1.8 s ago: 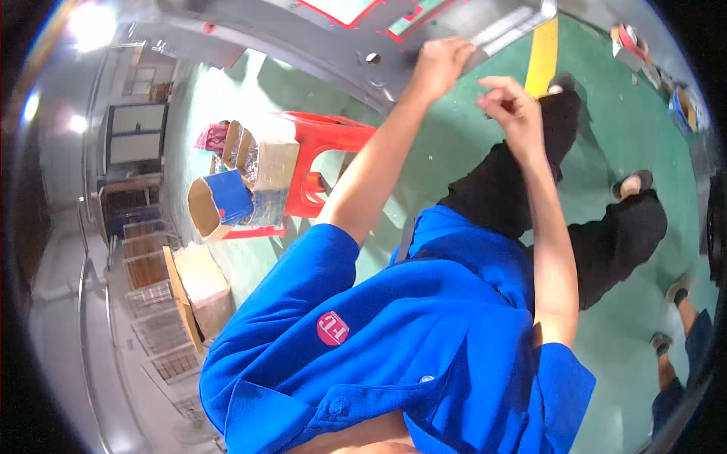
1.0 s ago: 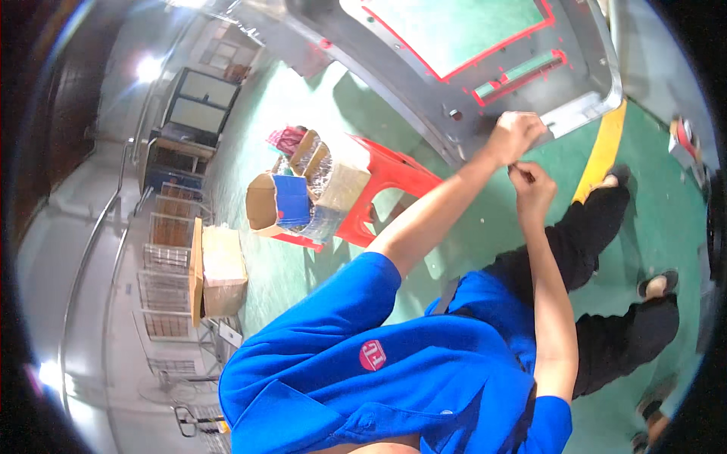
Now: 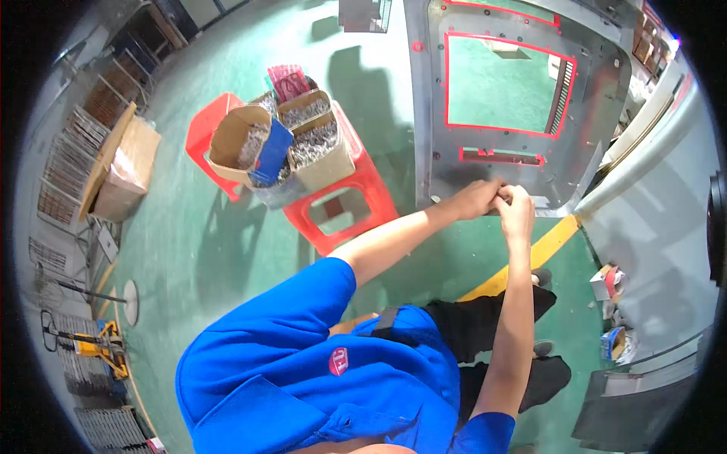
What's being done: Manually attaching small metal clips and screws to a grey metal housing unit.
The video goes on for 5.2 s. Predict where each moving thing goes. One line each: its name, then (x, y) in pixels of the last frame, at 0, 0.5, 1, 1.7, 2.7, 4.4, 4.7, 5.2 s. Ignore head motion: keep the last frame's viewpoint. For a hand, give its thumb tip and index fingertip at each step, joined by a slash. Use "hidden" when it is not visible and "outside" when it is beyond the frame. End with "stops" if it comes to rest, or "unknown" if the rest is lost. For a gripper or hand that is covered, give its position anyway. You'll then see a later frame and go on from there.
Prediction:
grey metal housing with red-edged openings: (513, 102) (501, 99) (501, 90) (496, 78) (462, 58) (457, 31) (430, 22) (482, 65)
left hand: (499, 204)/(504, 188) (490, 192)/(489, 184) (495, 184)/(496, 183) (509, 166)/(508, 161) (497, 161)/(494, 162) (438, 118)/(440, 117) (427, 73)/(436, 85) (412, 6)/(425, 20)
right hand: (498, 199)/(501, 196) (488, 186)/(491, 184) (488, 129)/(494, 122) (455, 66)/(455, 55) (416, 63)/(421, 59) (406, 37)/(403, 46) (437, 44)/(440, 42) (424, 10)/(424, 8)

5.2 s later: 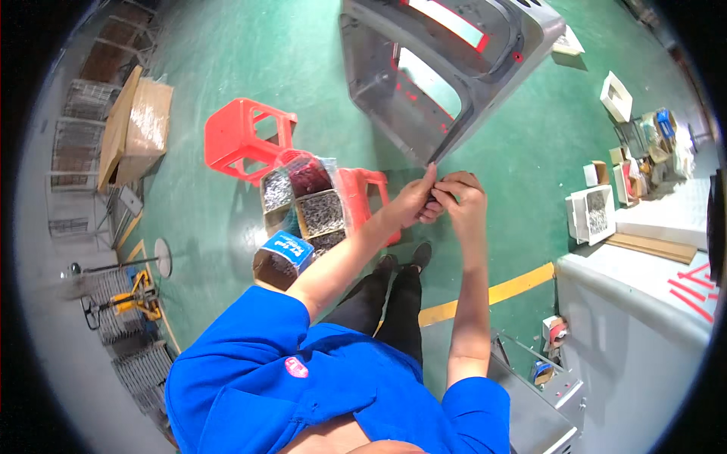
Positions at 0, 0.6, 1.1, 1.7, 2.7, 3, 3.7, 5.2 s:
grey metal housing with red-edged openings: (443, 68) (443, 68) (443, 68) (443, 68) (443, 68) (443, 68) (447, 26) outside
handful of small metal screws: (429, 208) (262, 259) (169, 298) (160, 231) hidden hidden hidden hidden
small metal screw: hidden hidden hidden hidden (215, 75) (271, 32) (404, 0) (399, 22)
left hand: (429, 164)/(435, 198) (239, 230)/(283, 233) (157, 278)/(168, 284) (159, 218)/(163, 227) (195, 104)/(199, 111) (236, 60)/(240, 68) (374, 15)/(368, 25) outside
right hand: (437, 194)/(439, 184) (262, 263)/(257, 261) (161, 294)/(160, 291) (156, 223)/(157, 219) (216, 77)/(217, 76) (270, 33)/(273, 31) (398, 5)/(396, 5) (397, 23)/(399, 24)

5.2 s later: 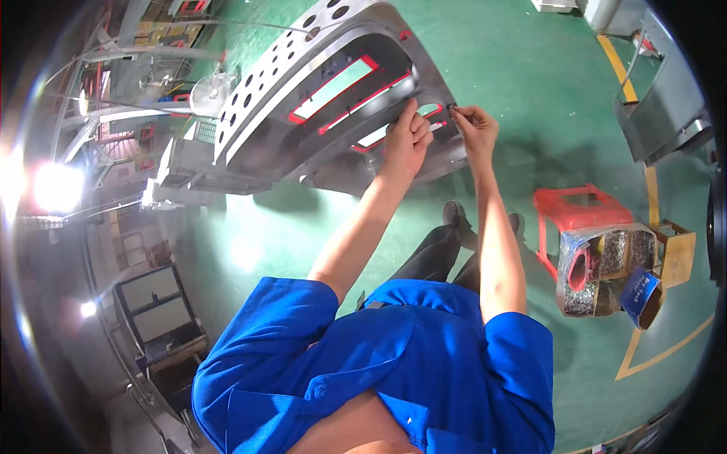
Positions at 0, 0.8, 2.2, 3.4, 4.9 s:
grey metal housing with red-edged openings: (341, 102) (369, 78) (629, 99) stops
red plastic stool: hidden hidden (490, 305) (511, 219) (511, 219)
handful of small metal screws: hidden hidden (526, 212) (513, 227) (501, 211)
left hand: (409, 101)/(408, 124) (450, 100)/(461, 97) (536, 209)/(537, 214) (519, 218)/(526, 221) (506, 202)/(512, 203)
right hand: (452, 111)/(454, 110) (509, 147)/(508, 145) (478, 271)/(477, 274) (618, 269)/(619, 263) (655, 152)/(660, 148)

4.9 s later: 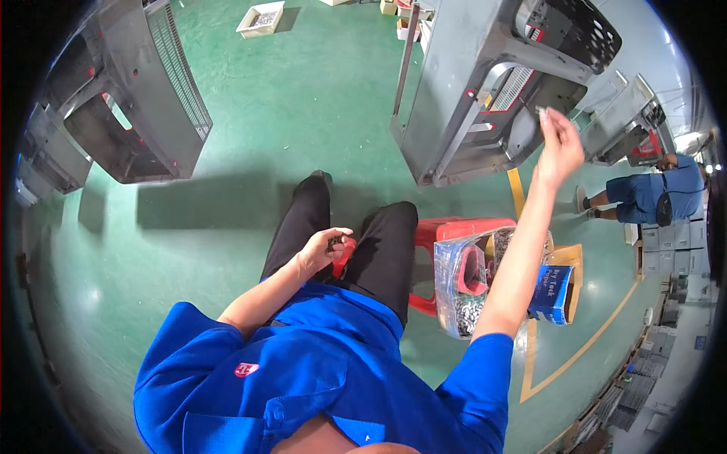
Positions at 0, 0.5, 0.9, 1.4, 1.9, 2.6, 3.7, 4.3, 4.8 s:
grey metal housing with red-edged openings: (500, 85) (486, 82) (482, 74) (478, 73) (469, 79) (440, 71) (414, 81) (412, 101) (390, 87)
handful of small metal screws: (335, 243) (332, 244) (333, 246) (331, 246) (333, 243) (336, 227) hidden hidden hidden
small metal screw: (540, 109) (524, 45) (501, 35) (500, 41) (484, 37) hidden hidden hidden hidden
left hand: (341, 231)/(349, 232) (338, 232)/(346, 233) (341, 233)/(342, 236) (337, 232)/(344, 233) (338, 230)/(347, 230) (345, 213)/(352, 214) (346, 182)/(353, 169) (357, 195)/(364, 171) (364, 200)/(364, 184)
right hand: (542, 118)/(548, 113) (525, 48)/(532, 48) (504, 39)/(511, 41) (500, 42)/(505, 41) (484, 39)/(490, 36) (419, 149)/(419, 142) (384, 226)/(380, 219) (397, 228)/(394, 223) (335, 146)/(336, 143)

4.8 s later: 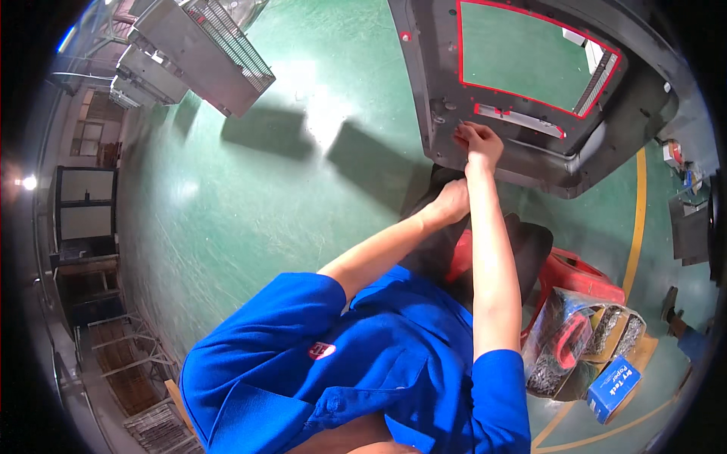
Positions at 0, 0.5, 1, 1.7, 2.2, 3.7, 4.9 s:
grey metal housing with red-edged openings: (534, 74) (494, 64) (471, 86) (463, 89) (488, 67) (428, 47) (424, 68)
left hand: (479, 197)/(484, 179) (466, 200)/(485, 174) (469, 202)/(485, 179) (464, 205)/(470, 187) (470, 201)/(488, 173) (478, 195)/(479, 171) (473, 197)/(476, 162)
right hand: (461, 126)/(463, 124) (428, 129)/(428, 122) (420, 134)/(418, 129) (460, 153)/(463, 147) (631, 381)/(631, 381) (458, 142)/(454, 139) (399, 140)/(398, 138)

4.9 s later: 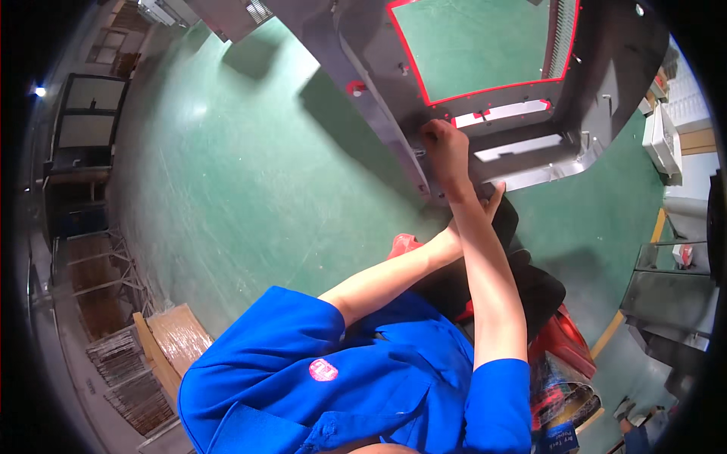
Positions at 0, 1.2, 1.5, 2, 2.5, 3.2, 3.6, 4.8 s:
grey metal housing with red-edged openings: (488, 68) (494, 51) (480, 39) (463, 35) (456, 17) outside outside (456, 28)
left hand: (484, 221)/(503, 188) (470, 209)/(486, 172) (469, 206)/(486, 167) (481, 199)/(496, 167) (493, 199)/(504, 169) (488, 197)/(497, 165) (497, 188)/(502, 162) (466, 167)/(472, 143)
right hand: (426, 132)/(425, 130) (553, 131)/(553, 133) (555, 135)/(557, 136) (541, 117)/(541, 121) (410, 28)/(394, 15) (380, 29)/(373, 21) (386, 19)/(378, 6) (575, 254)/(575, 252)

